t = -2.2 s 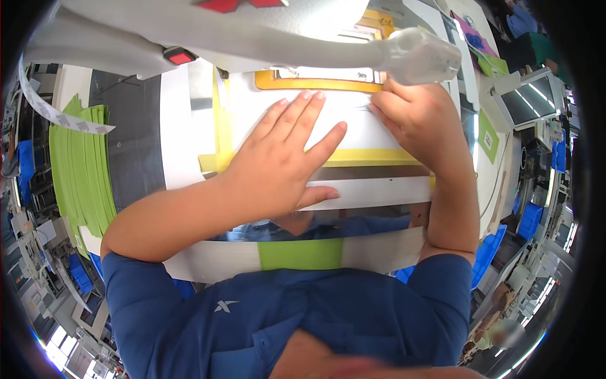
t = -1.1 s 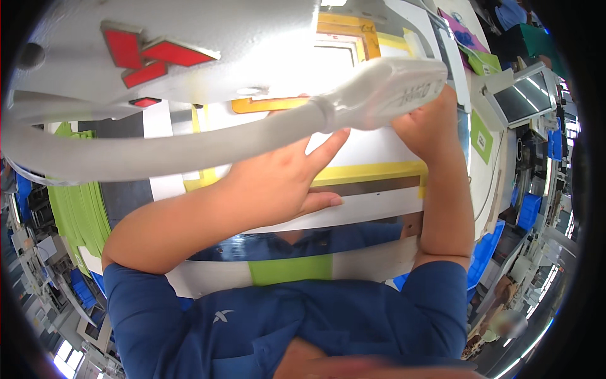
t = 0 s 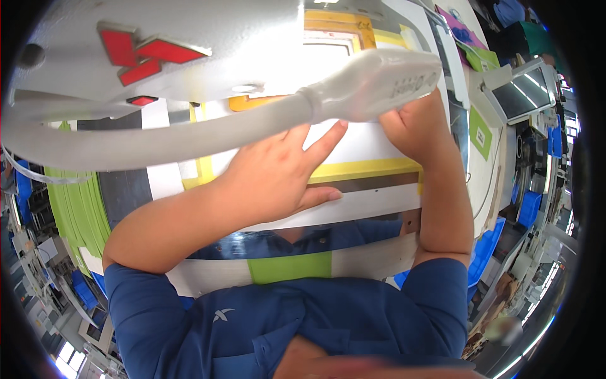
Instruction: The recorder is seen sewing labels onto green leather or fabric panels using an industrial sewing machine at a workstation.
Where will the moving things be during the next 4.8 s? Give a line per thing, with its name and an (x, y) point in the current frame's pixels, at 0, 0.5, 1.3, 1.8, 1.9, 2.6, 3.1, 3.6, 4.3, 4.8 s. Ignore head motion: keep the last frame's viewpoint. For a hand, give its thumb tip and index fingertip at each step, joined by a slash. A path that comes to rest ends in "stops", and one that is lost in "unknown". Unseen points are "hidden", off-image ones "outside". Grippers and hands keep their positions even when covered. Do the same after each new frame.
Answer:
green leather panel: hidden hidden hidden (82, 196) (82, 194) (61, 154) (126, 124) (134, 126) (266, 88) (310, 81)
left hand: (328, 197)/(337, 129) (331, 191)/(338, 124) (114, 178)/(101, 166) (83, 182)/(81, 173) (82, 182)/(80, 171) (45, 161)/(41, 143) (180, 195)/(153, 156) (203, 202)/(167, 152) (209, 177)/(179, 123) (253, 186)/(236, 120)
right hand: (380, 95)/(371, 85) (360, 98)/(358, 92) (306, 105)/(286, 85) (357, 137)/(348, 108) (357, 136)/(349, 107) (347, 145)/(342, 115) (326, 165)/(322, 143) (246, 183)/(234, 156) (377, 146)/(370, 118) (404, 140)/(402, 121)

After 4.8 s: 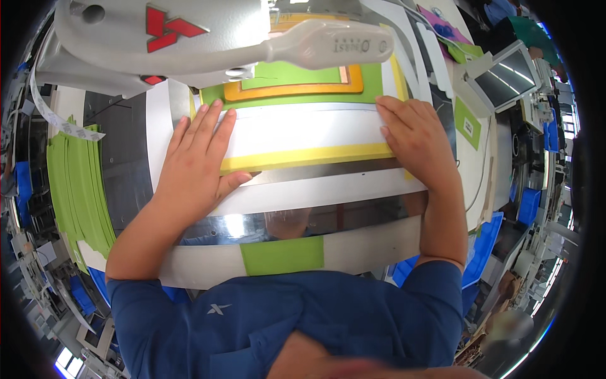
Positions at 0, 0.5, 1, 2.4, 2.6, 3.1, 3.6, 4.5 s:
green leather panel: (295, 76) (290, 82) (292, 83) (284, 76) (282, 74) (275, 83) stops
white printed brand label: (469, 127) (469, 127) (469, 127) (469, 127) (469, 127) (469, 127) (467, 127) (473, 139)
left hand: (246, 176)/(231, 114) (252, 192)/(241, 127) (251, 192)/(239, 128) (266, 184)/(258, 123) (258, 185)/(252, 124) (248, 169)/(234, 106) (245, 134)/(227, 76) (269, 150)/(239, 98)
right hand: (389, 131)/(385, 111) (378, 143)/(382, 137) (391, 129)/(398, 127) (381, 136)/(387, 129) (376, 137)/(382, 128) (368, 140)/(376, 129) (468, 118)/(469, 114) (472, 132)/(473, 136)

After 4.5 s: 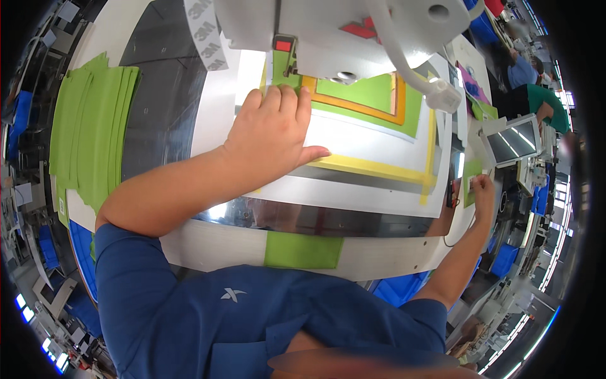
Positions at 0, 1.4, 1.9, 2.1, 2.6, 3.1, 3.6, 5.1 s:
white printed brand label: (472, 185) (354, 85) (355, 88) (352, 89) (373, 92) (363, 89) (355, 87) (354, 89)
left hand: (315, 150)/(302, 94) (318, 146)/(317, 93) (308, 146)/(312, 91) (306, 147)/(312, 91) (299, 149)/(305, 90) (320, 173)/(331, 109) (354, 174)/(361, 115) (351, 185)/(364, 125)
right hand: (472, 179)/(473, 183) (349, 88)/(357, 85) (336, 72)/(336, 43) (342, 65)/(342, 36) (350, 63)/(340, 40) (353, 74)/(350, 51) (353, 79)/(356, 72) (366, 83)/(364, 74)

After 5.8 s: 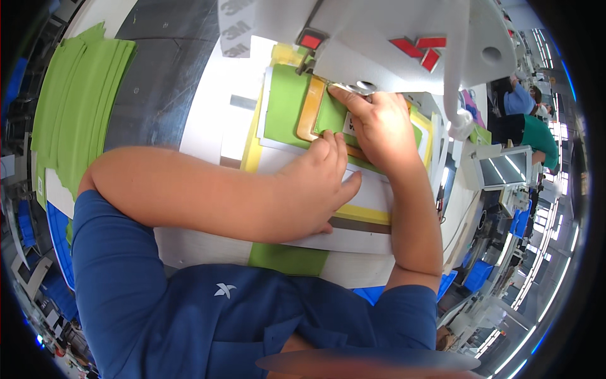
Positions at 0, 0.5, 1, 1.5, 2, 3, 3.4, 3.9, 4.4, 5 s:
left hand: (325, 221)/(354, 173) (327, 206)/(337, 150) (359, 159)/(379, 117) (358, 157)/(377, 116) (352, 149)/(366, 115) (314, 173)/(325, 125) (317, 169)/(322, 125) (302, 165)/(311, 118) (269, 151)/(281, 103) (281, 126)/(296, 86)
right hand: (356, 115)/(337, 89) (407, 135)/(408, 123) (400, 126)/(399, 122) (400, 126)/(401, 123) (377, 153)/(384, 145) (377, 147)/(379, 132) (378, 147)/(381, 124) (376, 150)/(377, 152) (347, 139)/(346, 128) (322, 127)/(325, 120)

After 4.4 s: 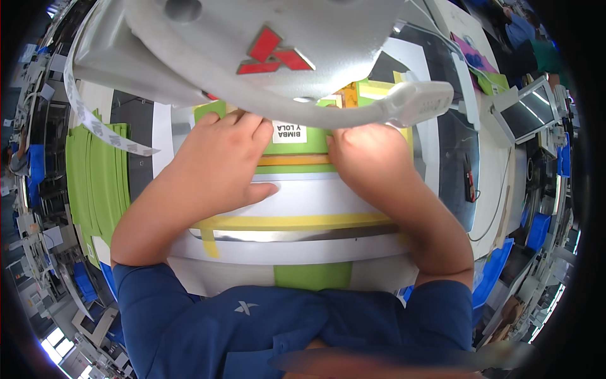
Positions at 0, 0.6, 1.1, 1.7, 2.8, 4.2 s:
green leather panel: (294, 135) (294, 135) (294, 135) (294, 135) (294, 135) (239, 111)
left hand: (266, 181)/(260, 134) (269, 154)/(268, 113) (269, 145)/(266, 127) (271, 146)/(270, 123) (268, 119)/(260, 98) (170, 97)/(164, 87)
right hand: (343, 143)/(339, 132) (312, 140)/(313, 132) (309, 204)/(315, 181) (314, 208)/(314, 189) (307, 179)/(295, 150) (318, 190)/(299, 161)

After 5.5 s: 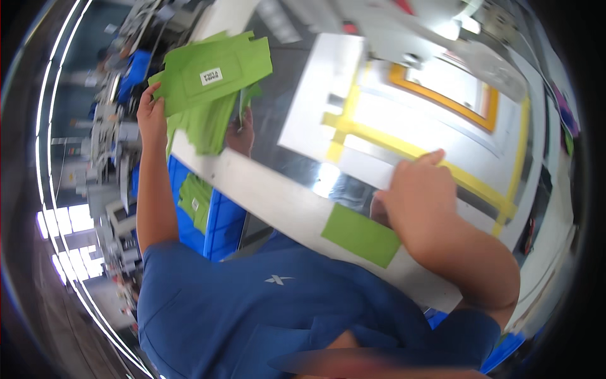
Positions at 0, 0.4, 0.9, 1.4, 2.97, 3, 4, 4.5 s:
green leather panel: (212, 74) (175, 193) hidden hidden hidden hidden hidden hidden
white printed brand label: (211, 76) (179, 196) hidden hidden hidden hidden hidden hidden
thin white backing sheet: hidden hidden hidden hidden (438, 111) (437, 113) (462, 79) (464, 80)
left hand: (162, 100)/(160, 82) (179, 217)/(182, 213) (217, 89)/(219, 86) (413, 178)/(431, 168) (406, 200)/(432, 155) (407, 205)/(436, 159) (423, 187)/(451, 135) (422, 192)/(454, 136)
right hand: (386, 193)/(415, 172) (397, 184)/(424, 167) (383, 187)/(411, 175) (550, 153)/(553, 162) (473, 143)/(477, 146) (473, 143)/(478, 146) (494, 115)/(491, 107) (492, 114)/(492, 110)

